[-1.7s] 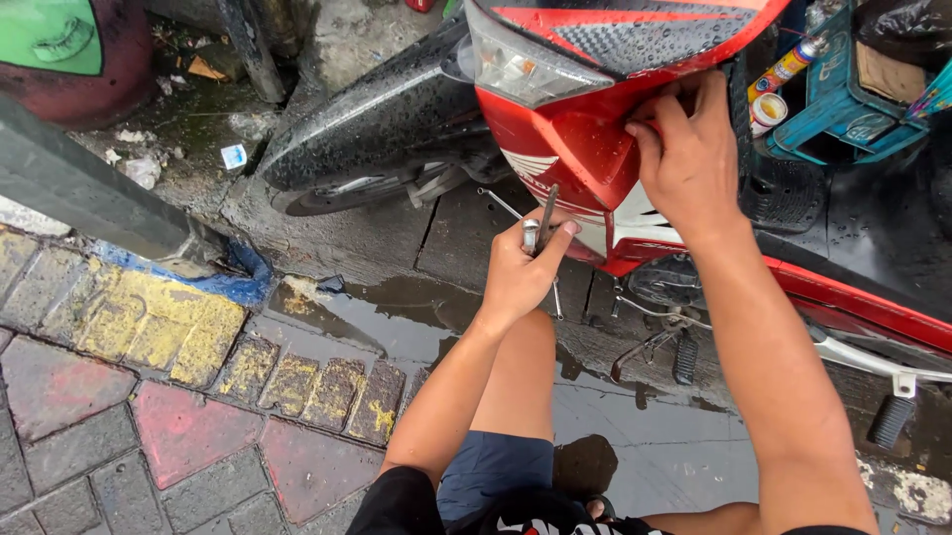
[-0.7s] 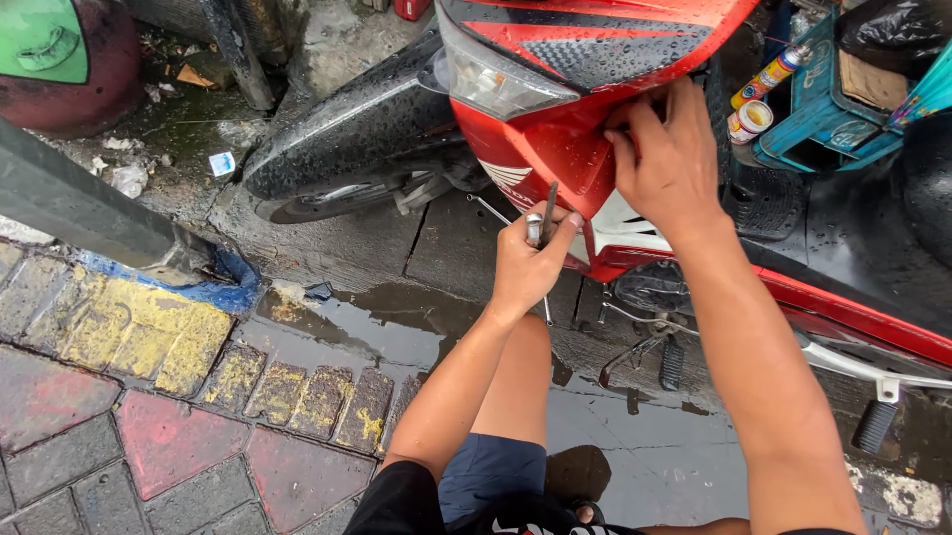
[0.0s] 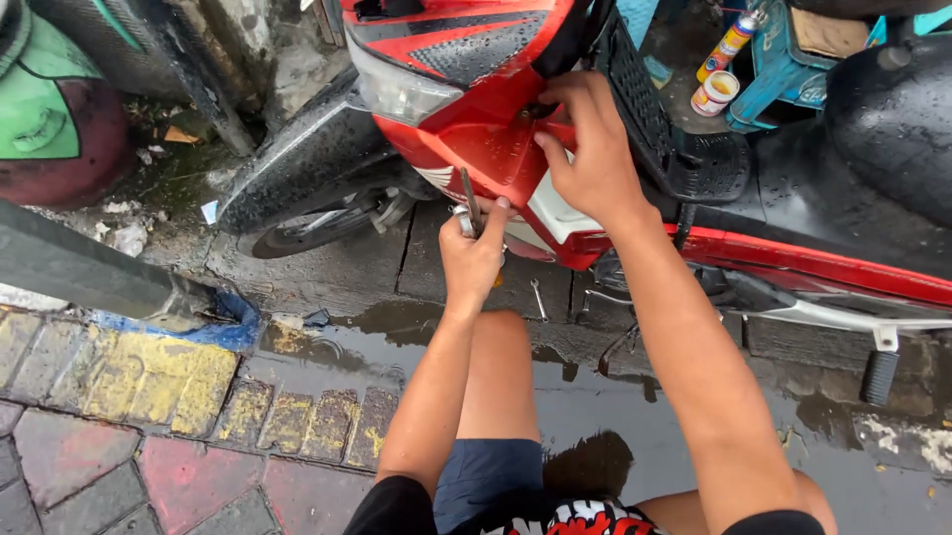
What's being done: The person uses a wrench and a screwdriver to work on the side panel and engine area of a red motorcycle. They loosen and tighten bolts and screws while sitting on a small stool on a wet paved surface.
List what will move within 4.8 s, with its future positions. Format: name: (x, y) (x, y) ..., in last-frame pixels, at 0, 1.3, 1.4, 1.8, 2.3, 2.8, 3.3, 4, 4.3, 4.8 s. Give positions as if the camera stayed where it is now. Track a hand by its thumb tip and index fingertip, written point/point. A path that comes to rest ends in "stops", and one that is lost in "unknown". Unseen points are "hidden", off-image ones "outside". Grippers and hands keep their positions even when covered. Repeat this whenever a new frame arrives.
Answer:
yellow-handled screwdriver: (474, 211) (492, 354) (472, 370) (506, 347) (505, 337) (504, 351) (618, 310) (608, 248) (551, 234) (534, 216)
silver double-ended ring wrench: (469, 232) (531, 369) (514, 374) (502, 356) (497, 350) (439, 380) (457, 175) (405, 118) (409, 96) (464, 213)
left hand: (503, 199)/(512, 218) (541, 378)/(530, 373) (530, 384)/(520, 377) (505, 306)/(521, 322) (487, 307)/(513, 309) (425, 343)/(445, 349) (511, 162)/(505, 154) (455, 102)/(473, 102) (464, 93)/(491, 97) (496, 212)/(493, 210)
right hand: (544, 129)/(542, 102) (581, 391)/(576, 373) (567, 408)/(563, 394) (552, 403)/(538, 384) (535, 360)/(526, 368) (531, 383)/(515, 391) (667, 352)/(658, 332) (637, 308)/(642, 289) (557, 296)/(564, 276) (529, 286)/(539, 269)

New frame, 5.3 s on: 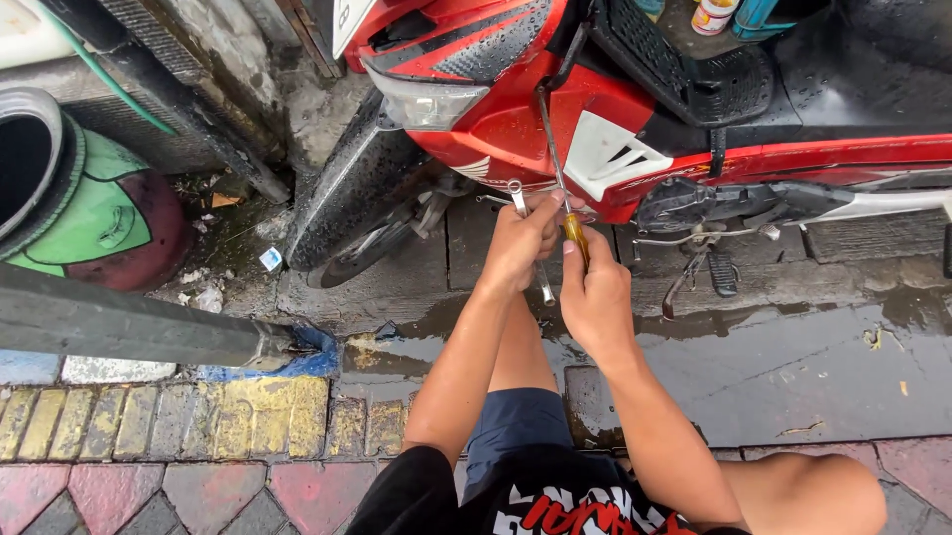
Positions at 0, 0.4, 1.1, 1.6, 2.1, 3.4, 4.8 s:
yellow-handled screwdriver: (562, 186) (560, 183) (555, 190) (553, 179) (555, 179) (541, 178) (549, 177)
silver double-ended ring wrench: (533, 242) (530, 238) (517, 215) (521, 221) (524, 221) (506, 230) (512, 246)
left hand: (559, 188)/(566, 214) (556, 186)/(561, 211) (553, 179)/(563, 196) (559, 166)/(562, 192) (562, 165)/(560, 196) (544, 181)/(531, 213) (556, 203)/(540, 228)
right hand: (571, 244)/(572, 229) (567, 241)/(571, 227) (550, 269)/(559, 273) (567, 240)/(545, 249) (576, 239)/(549, 242) (559, 247)/(535, 266) (550, 267)/(549, 272)

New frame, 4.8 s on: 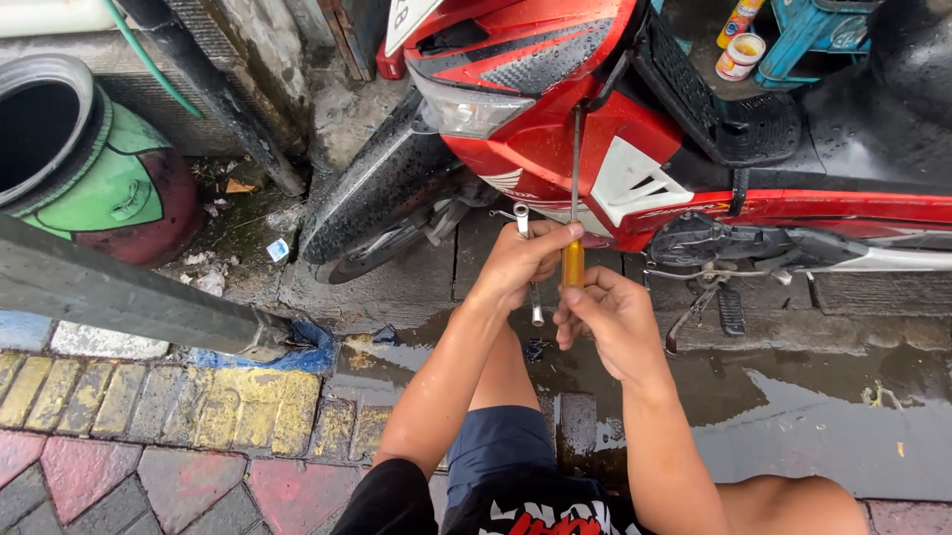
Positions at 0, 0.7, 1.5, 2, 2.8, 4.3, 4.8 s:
silver double-ended ring wrench: (530, 265) (540, 270) (535, 269) (519, 265) (507, 244) (517, 253) (524, 256)
left hand: (578, 227)/(560, 250) (581, 222)/(597, 241) (581, 236)/(579, 249) (566, 233)/(559, 245) (553, 226)/(565, 240) (553, 219)/(575, 244) (559, 218)/(581, 242)
right hand: (567, 289)/(564, 294) (581, 275)/(559, 293) (572, 283)/(564, 301) (546, 285)/(542, 297) (565, 272)/(544, 297) (556, 273)/(548, 297) (555, 277)/(539, 306)

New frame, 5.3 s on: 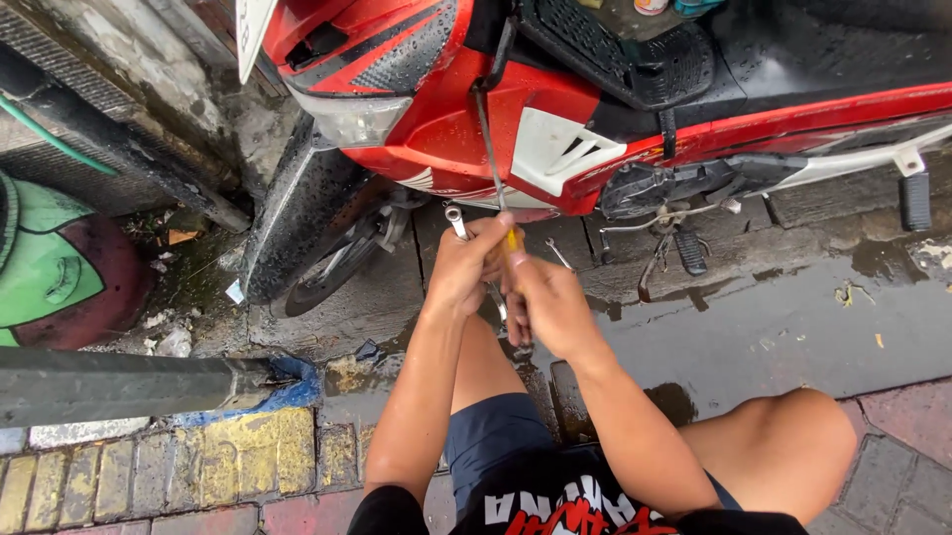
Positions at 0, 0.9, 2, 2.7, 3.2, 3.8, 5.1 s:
yellow-handled screwdriver: (498, 190) (502, 190) (490, 190) (488, 206) (482, 194) (492, 209) (487, 196)
silver double-ended ring wrench: (478, 262) (473, 263) (384, 236) (446, 153) (460, 98) (456, 103) (451, 227)
left hand: (512, 212)/(511, 241) (522, 218)/(520, 236) (419, 200)/(438, 210) (479, 118)/(484, 78) (483, 79)/(490, 61) (485, 82)/(490, 66) (492, 186)/(496, 194)
right hand: (516, 256)/(511, 297) (504, 251)/(497, 277) (512, 211)/(470, 216) (480, 224)/(473, 233) (473, 221)/(466, 227) (489, 232)/(494, 230) (498, 231)/(475, 248)

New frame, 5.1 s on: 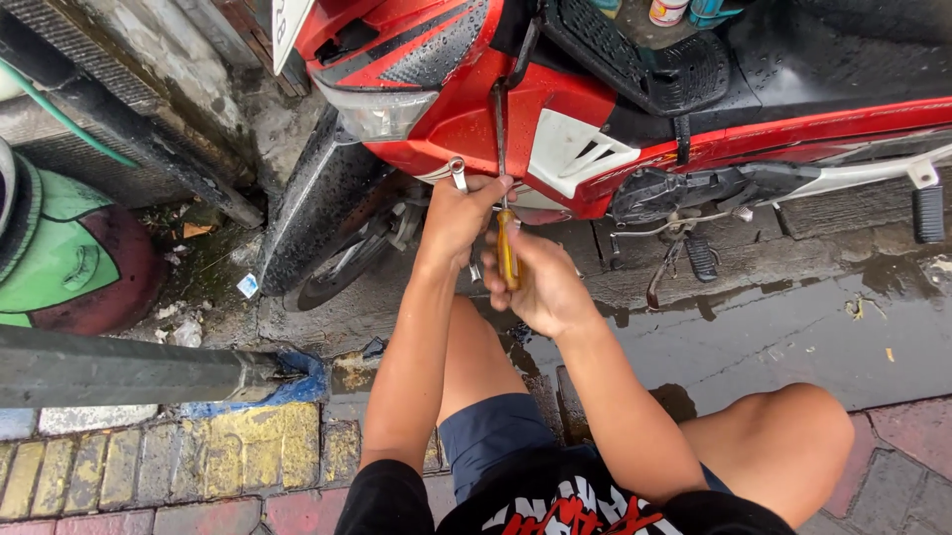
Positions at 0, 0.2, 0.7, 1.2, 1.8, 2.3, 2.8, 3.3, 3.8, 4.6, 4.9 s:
yellow-handled screwdriver: (503, 189) (510, 187) (515, 179) (510, 179) (511, 178) (504, 179) (509, 177) (512, 179) (512, 180) (494, 359) (487, 303)
silver double-ended ring wrench: (466, 218) (471, 215) (486, 224) (479, 220) (479, 221) (468, 223) (465, 228) (471, 225) (475, 225) (424, 366) (491, 387)
left hand: (507, 179)/(511, 187) (519, 173)/(519, 184) (523, 180)/(526, 192) (519, 174)/(516, 196) (523, 174)/(524, 192) (508, 180)/(509, 185) (505, 181)/(512, 195) (516, 185)/(520, 189) (519, 184)/(524, 182) (427, 313)/(408, 350) (496, 332)/(505, 339)
right hand: (513, 222)/(489, 240) (528, 232)/(503, 246) (539, 218)/(514, 234) (526, 218)/(502, 230) (532, 213)/(505, 218) (518, 216)/(499, 222) (525, 211)/(502, 210) (529, 209)/(505, 218) (524, 214)/(500, 222) (522, 389)/(516, 408) (553, 343)/(527, 344)

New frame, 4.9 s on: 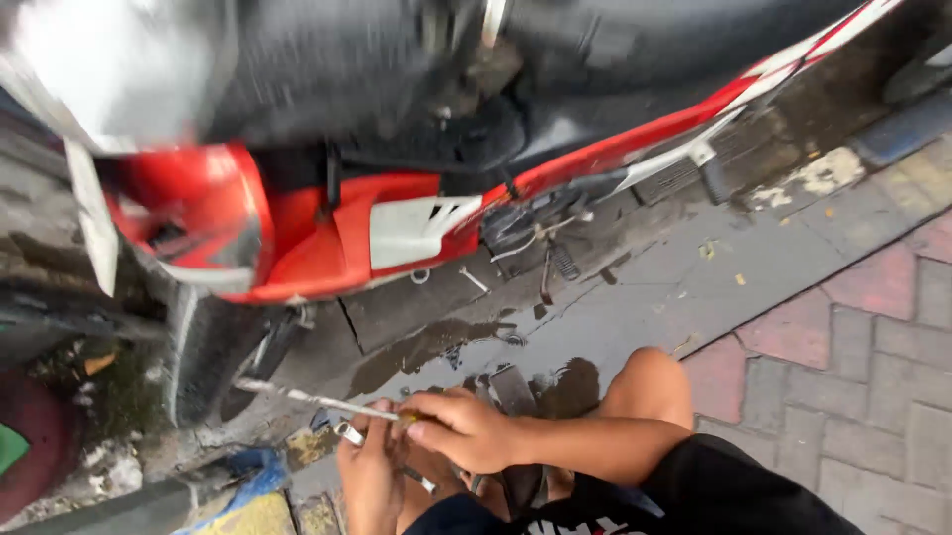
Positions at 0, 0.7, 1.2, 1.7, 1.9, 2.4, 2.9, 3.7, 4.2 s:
yellow-handled screwdriver: (350, 407) (815, 257) (125, 441) outside outside outside outside outside outside
silver double-ended ring wrench: (387, 456) outside outside outside outside outside outside outside outside
left hand: (383, 406)/(393, 409) outside outside outside outside outside outside outside outside
right hand: (411, 427)/(393, 430) outside/(884, 513) outside outside outside outside outside outside outside

